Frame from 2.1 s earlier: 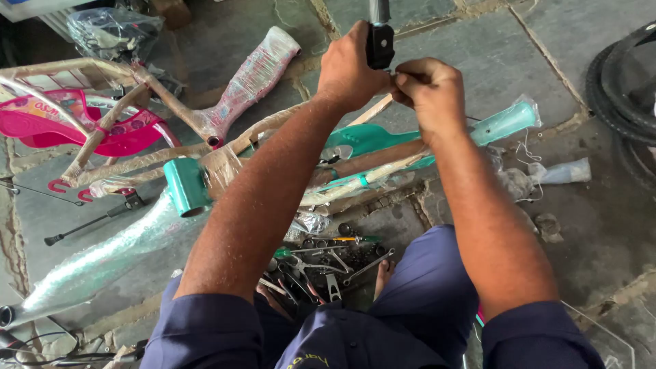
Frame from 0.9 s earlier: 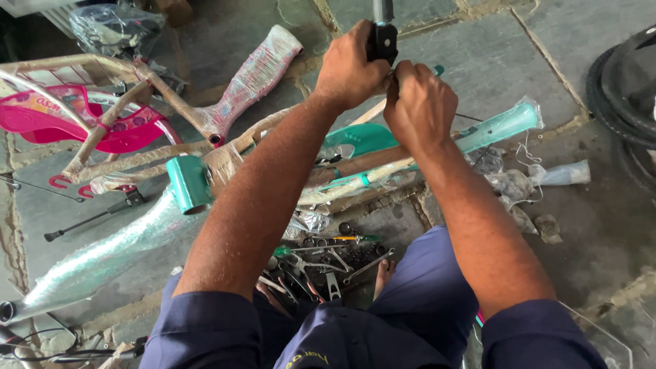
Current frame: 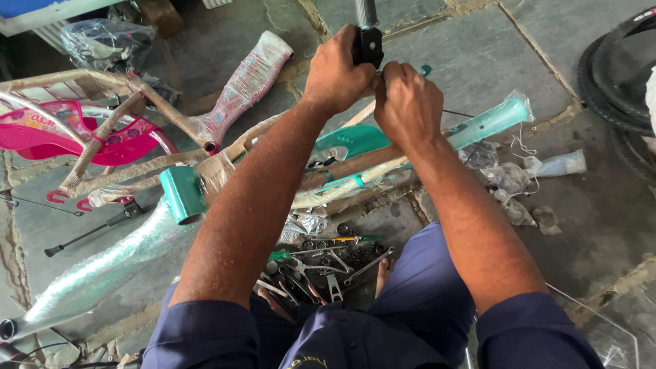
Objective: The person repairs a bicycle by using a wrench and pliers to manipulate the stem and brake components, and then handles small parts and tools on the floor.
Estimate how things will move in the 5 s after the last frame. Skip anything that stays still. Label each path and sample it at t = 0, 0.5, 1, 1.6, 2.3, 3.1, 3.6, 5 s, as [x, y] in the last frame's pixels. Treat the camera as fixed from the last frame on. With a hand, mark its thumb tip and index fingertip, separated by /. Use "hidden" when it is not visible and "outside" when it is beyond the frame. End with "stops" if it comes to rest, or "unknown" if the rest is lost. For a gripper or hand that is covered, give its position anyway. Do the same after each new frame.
small metal nut: hidden hidden hidden hidden hidden [390, 83] [404, 81] hidden
left hand: [367, 71]/[356, 48] [370, 69]/[358, 48] [371, 72]/[357, 49] [367, 70]/[357, 50] [363, 87]/[354, 47] [364, 84]/[361, 47] [370, 86]/[362, 41] [373, 92]/[359, 42]
right hand: [381, 79]/[389, 83] [380, 82]/[391, 82] [375, 78]/[389, 86] [378, 81]/[389, 82] [370, 88]/[383, 85] [396, 83]/[390, 78] [405, 84]/[398, 71] [376, 88]/[372, 84]

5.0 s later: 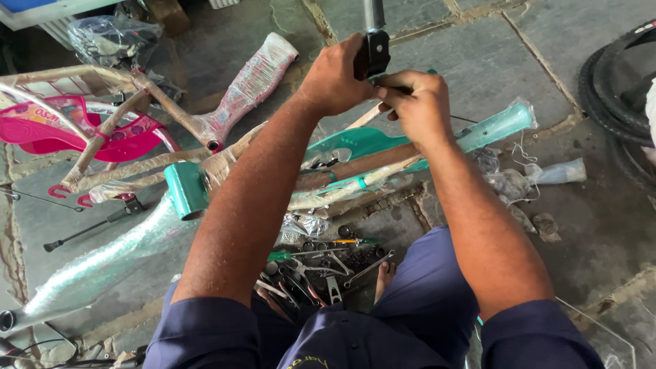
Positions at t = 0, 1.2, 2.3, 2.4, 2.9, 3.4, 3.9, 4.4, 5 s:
left hand: [377, 93]/[365, 44] [369, 90]/[357, 52] [372, 89]/[357, 54] [375, 91]/[356, 59] [367, 86]/[358, 57] [365, 80]/[361, 54] [364, 77]/[362, 52] [364, 78]/[362, 54] [366, 86]/[362, 58]
right hand: [380, 89]/[376, 86] [380, 88]/[373, 84] [379, 87]/[387, 87] [394, 81]/[392, 78] [378, 93]/[378, 81] [377, 89]/[378, 84] [372, 89]/[376, 88] [375, 83]/[378, 81] [375, 85]/[384, 88]

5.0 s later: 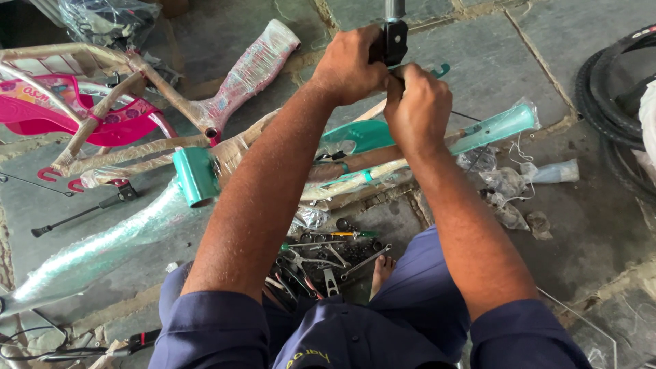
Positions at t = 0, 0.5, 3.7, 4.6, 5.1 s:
teal bicycle frame in wrapping: [340, 166] [342, 168] hidden hidden [318, 155]
black and grey kickstand: [396, 24] [398, 24] hidden hidden [412, 5]
left hand: [380, 77]/[377, 48] [393, 65]/[382, 48] unknown

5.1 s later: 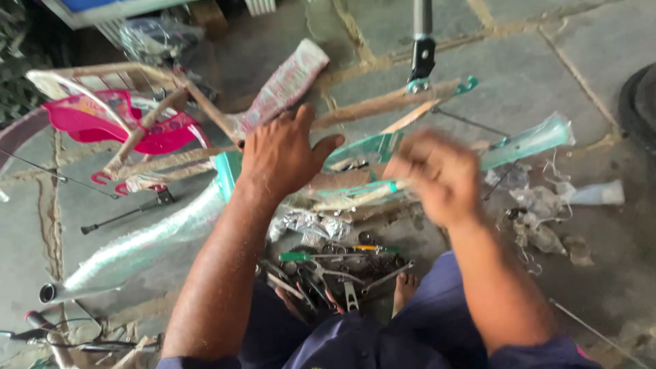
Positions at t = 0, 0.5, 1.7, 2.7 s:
teal bicycle frame in wrapping: [333, 176] [351, 186] [343, 188] [334, 158]
left hand: [340, 140]/[307, 115] [413, 90]/[407, 99] [393, 96]/[399, 86] [385, 138]/[369, 121]
right hand: [395, 169]/[392, 163] [405, 110]/[411, 103] [438, 113]/[446, 105] [524, 281]/[530, 282]

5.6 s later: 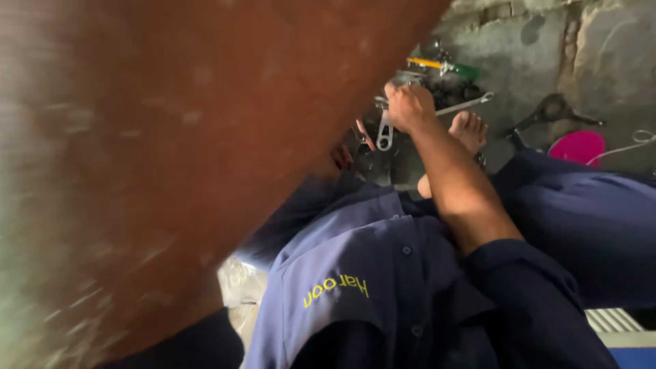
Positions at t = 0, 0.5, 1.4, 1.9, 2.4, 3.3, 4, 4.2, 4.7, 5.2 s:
teal bicycle frame in wrapping: hidden hidden [481, 83] [461, 63] [476, 61] [464, 54] [476, 49] [474, 48] [487, 48] [482, 51]
right hand: [391, 107]/[394, 97] [362, 124]/[362, 121] [364, 175]/[368, 172] [380, 173]/[372, 171] outside unknown

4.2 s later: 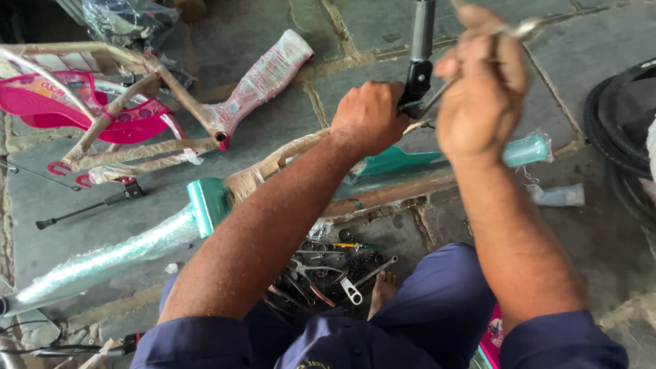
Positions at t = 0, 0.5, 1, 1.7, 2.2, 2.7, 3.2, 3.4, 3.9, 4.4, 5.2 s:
long bent metal socket wrench: [461, 70] [428, 143] [442, 132] [493, 103] [507, 70] [506, 80] [441, 122] [503, 92] [507, 86] [494, 122] [511, 101]
left hand: [407, 117]/[397, 101] [412, 112]/[397, 99] [409, 124]/[399, 100] [413, 121]/[402, 97] [412, 119]/[402, 100] [395, 123]/[397, 101] [390, 123]/[393, 97] [387, 124]/[392, 98] [393, 123]/[398, 99] stops
right hand: [486, 43]/[486, 19] [411, 132]/[421, 121] [417, 134]/[425, 125] [424, 125]/[435, 123] [429, 119]/[440, 121] [426, 126]/[436, 125] [412, 122]/[420, 123] [420, 126]/[432, 124] [423, 127]/[436, 126] [414, 121]/[427, 127] [421, 127]/[436, 129]

